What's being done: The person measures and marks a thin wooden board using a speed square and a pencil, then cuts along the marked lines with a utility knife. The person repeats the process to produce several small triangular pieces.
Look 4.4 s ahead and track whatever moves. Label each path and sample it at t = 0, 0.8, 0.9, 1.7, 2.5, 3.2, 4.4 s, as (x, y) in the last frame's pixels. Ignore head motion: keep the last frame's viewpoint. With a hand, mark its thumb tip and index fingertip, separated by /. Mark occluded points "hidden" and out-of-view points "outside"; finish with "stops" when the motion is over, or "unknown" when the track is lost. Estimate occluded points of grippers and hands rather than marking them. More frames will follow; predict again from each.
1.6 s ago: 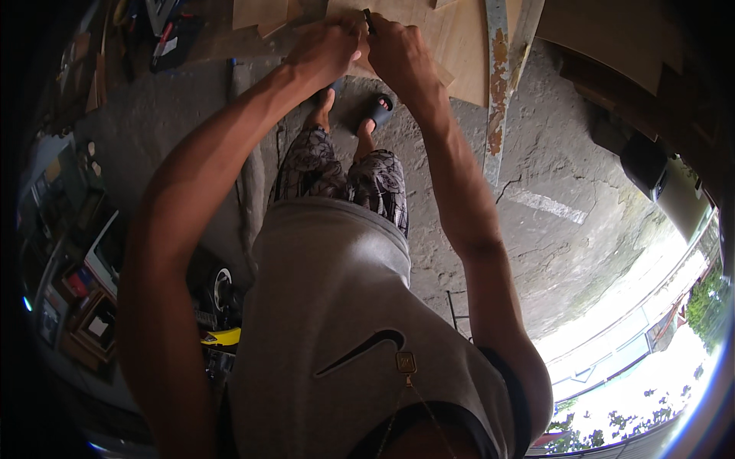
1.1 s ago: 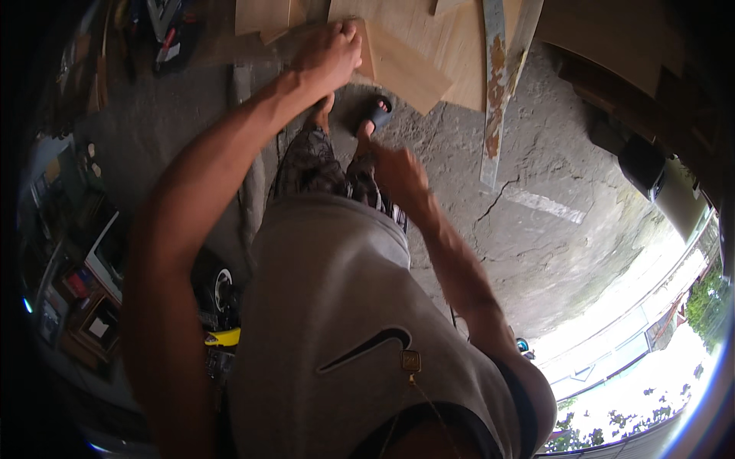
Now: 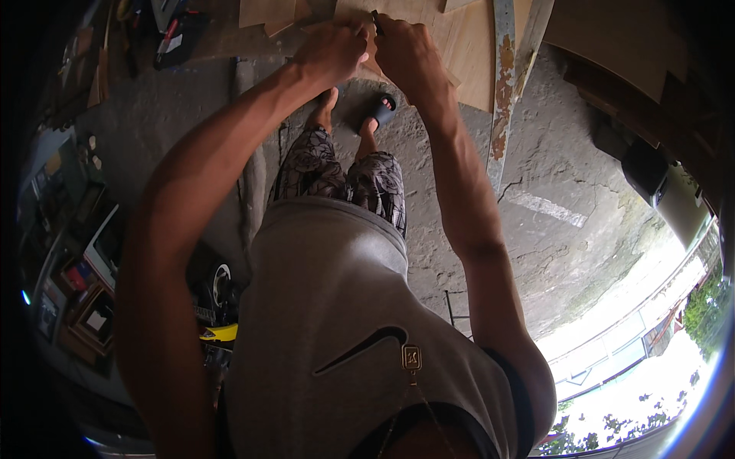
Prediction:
yellow and black utility knife: (378, 24) (459, 114) (462, 116) (405, 46) (402, 25) (397, 31) (411, 42)
thin plywood strip with angled end: (442, 75) (414, 72) (413, 69) (388, 51) (420, 51) (421, 48) (411, 58)
left hand: (355, 54)/(356, 42) (351, 57)/(368, 23) (347, 56)/(374, 18) (365, 10)/(355, 6) outside (366, 1)/outside (382, 17)/(374, 9)
right hand: (380, 39)/(381, 29) (432, 116)/(452, 116) (435, 117)/(456, 121) (398, 59)/(409, 48) (401, 42)/(412, 40) (397, 57)/(410, 49) (407, 61)/(420, 59)

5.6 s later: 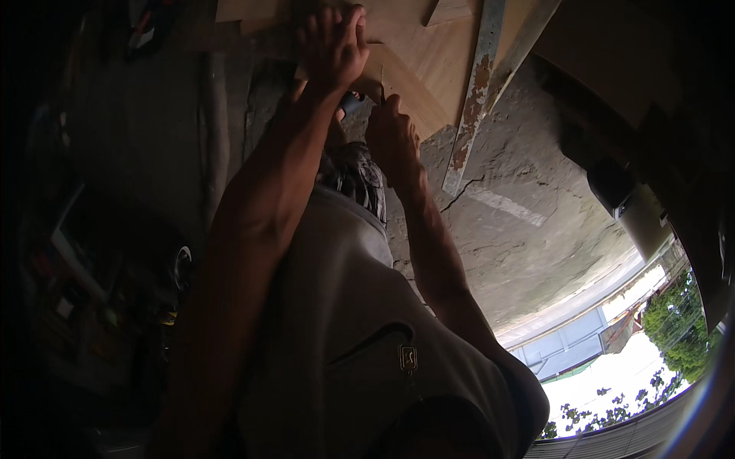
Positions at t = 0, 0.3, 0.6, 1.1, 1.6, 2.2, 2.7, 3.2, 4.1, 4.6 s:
yellow and black utility knife: (382, 98) (388, 149) (390, 52) (387, 50) (386, 53) (386, 59) (378, 104) (387, 143) (430, 153) (379, 128)
long rusty metal ruler: (479, 78) (479, 78) (479, 78) (479, 78) (479, 78) (479, 78) (479, 78) (479, 78) (450, 56) (401, 37)
thin plywood strip with angled end: (402, 86) (399, 87) (410, 89) (411, 81) (413, 83) (410, 87) (405, 91) (410, 81) (406, 70) (425, 94)
left hand: (367, 16)/(364, 10) (362, 16)/(355, 9) (369, 6)/outside (371, 5)/outside (369, 8)/outside (369, 9)/outside (370, 7)/outside outside (367, 51)/(386, 28) (367, 47)/(378, 24)
right hand: (373, 114)/(391, 113) (377, 156)/(389, 155) (380, 68)/(394, 65) (379, 71)/(393, 67) (380, 73)/(392, 69) (375, 83)/(390, 77) (370, 119)/(381, 116) (377, 146)/(386, 151) (408, 148)/(436, 144) (354, 132)/(382, 133)

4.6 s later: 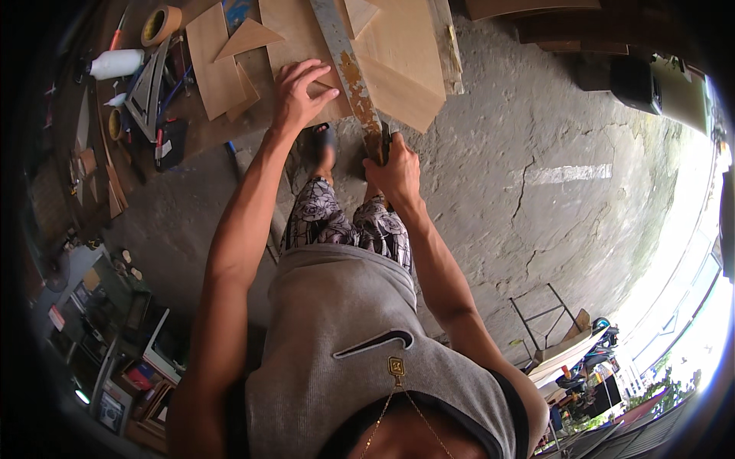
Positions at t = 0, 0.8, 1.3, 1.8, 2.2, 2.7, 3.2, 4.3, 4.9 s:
yellow and black utility knife: (385, 147) (382, 147) (382, 146) (380, 147) (380, 148) (379, 147) (396, 87) (359, 79) (372, 69)
long rusty metal ruler: (345, 63) (341, 65) (342, 67) (341, 67) (341, 67) (339, 66) (348, 90) (349, 88) (355, 93)
left hand: (332, 89)/(326, 66) (329, 91)/(320, 72) (328, 91)/(319, 72) (325, 88)/(320, 69) (326, 87)/(320, 68) (329, 90)/(317, 65) (354, 108)/(331, 58) stops
right hand: (366, 161)/(390, 150) (366, 163)/(387, 148) (364, 164)/(386, 143) (363, 165)/(387, 137) (364, 165)/(388, 137) (363, 161)/(385, 143) (388, 91)/(397, 82) (363, 96)/(369, 88) (369, 78)/(377, 83)

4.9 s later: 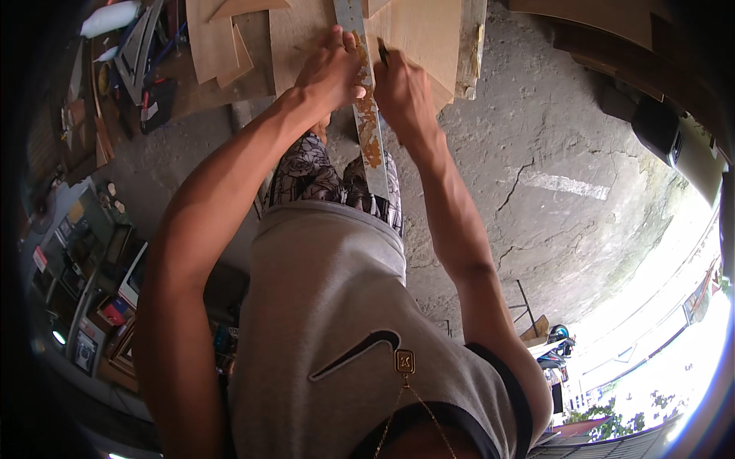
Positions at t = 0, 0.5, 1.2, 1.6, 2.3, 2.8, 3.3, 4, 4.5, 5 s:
yellow and black utility knife: (384, 54) (369, 47) (365, 92) (382, 56) (384, 84) (393, 153) (438, 108) (432, 97) (379, 157) (453, 138)
long rusty metal ruler: (362, 71) (359, 76) (355, 75) (358, 74) (359, 92) (355, 80) outside stops
thin plywood strip with angled end: (423, 78) (423, 78) (423, 78) (423, 78) (423, 78) (423, 78) (405, 63) (384, 36) (354, 47) (354, 47)
small stack of plywood triangles: (247, 6) (247, 6) (247, 6) (247, 6) (247, 6) (247, 6) (247, 6) outside outside (195, 120)
left hand: (355, 92)/(349, 36) (354, 90)/(349, 39) (352, 86)/(340, 31) (352, 87)/(344, 31) (353, 80)/(350, 41) (347, 81)/(335, 25) (308, 54)/(302, 26) (253, 10)/outside (273, 17)/outside (215, 142)/(190, 96)
right hand: (377, 65)/(386, 70) (358, 47)/(377, 45) (369, 112)/(377, 103) (370, 61)/(385, 57) (347, 67)/(367, 49) (378, 127)/(392, 122) (424, 90)/(448, 98) (419, 72)/(438, 73) (369, 131)/(385, 135) (459, 98)/(460, 101)

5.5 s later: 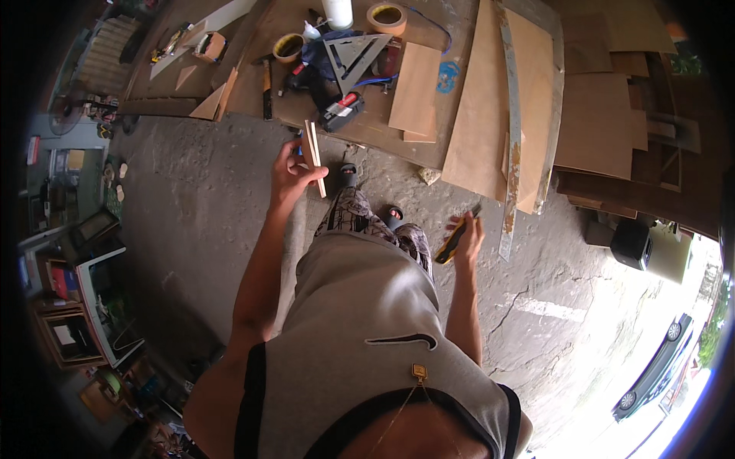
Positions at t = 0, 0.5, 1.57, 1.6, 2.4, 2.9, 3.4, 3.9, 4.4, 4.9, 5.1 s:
yellow and black utility knife: (455, 239) (391, 196) (365, 176) (366, 174) (373, 180) (394, 185) (396, 221) (384, 216) (383, 206) (385, 215) (385, 203)
small stack of plywood triangles: (314, 158) (216, 86) hidden hidden hidden hidden hidden hidden hidden (194, 101) (186, 103)
left hand: (324, 170)/(305, 142) (228, 103)/(210, 83) (222, 83)/(224, 60) (223, 82)/(225, 60) (229, 84)/(232, 63) (227, 90)/(229, 70) (225, 92)/(227, 72) (221, 95)/(223, 77) (218, 98)/(220, 80) (193, 109)/(194, 91) (188, 109)/(188, 91)
right hand: (471, 212)/(463, 216) (401, 182)/(394, 178) (366, 172)/(364, 171) (366, 171)/(364, 171) (382, 170)/(370, 177) (383, 186)/(391, 188) (389, 217)/(395, 221) (373, 206)/(374, 214) (373, 202)/(376, 214) (373, 202)/(382, 214) (373, 192)/(384, 196)

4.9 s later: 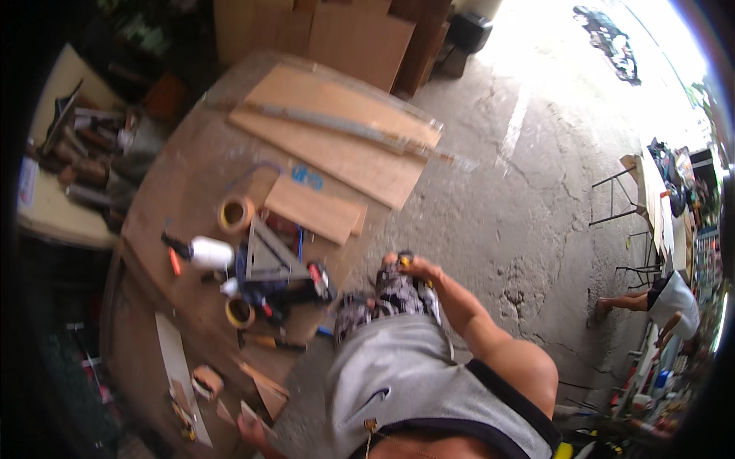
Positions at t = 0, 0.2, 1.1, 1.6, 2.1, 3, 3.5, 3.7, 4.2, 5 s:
yellow and black utility knife: (405, 263) (396, 261) (396, 264) (397, 259) (401, 256) (410, 249) (367, 175) (349, 159) stops
long rusty metal ruler: (342, 129) (342, 129) (342, 129) (342, 129) (342, 129) (342, 129) (342, 129) (342, 129) (352, 116) (350, 125)
thin plywood strip with angled end: (388, 146) (388, 146) (388, 146) (388, 146) (388, 146) (388, 146) (388, 146) (388, 146) (390, 144) (349, 182)
left hand: (259, 420)/(240, 415) (258, 425)/(239, 421) (252, 397)/(231, 398) (248, 367)/(227, 368) (246, 355)/(224, 356) (239, 369)/(218, 378) (264, 355)/(245, 388) (348, 255)/(309, 262) (384, 168)/(368, 141) (375, 201)/(334, 203)
right hand: (392, 271)/(403, 266) (385, 270)/(388, 260) (381, 275)/(392, 272) (385, 270)/(395, 268) (389, 270)/(399, 267) (397, 262)/(406, 258) (361, 193)/(360, 186) (373, 172)/(370, 157) (424, 138)/(415, 123) (374, 182)/(370, 186)

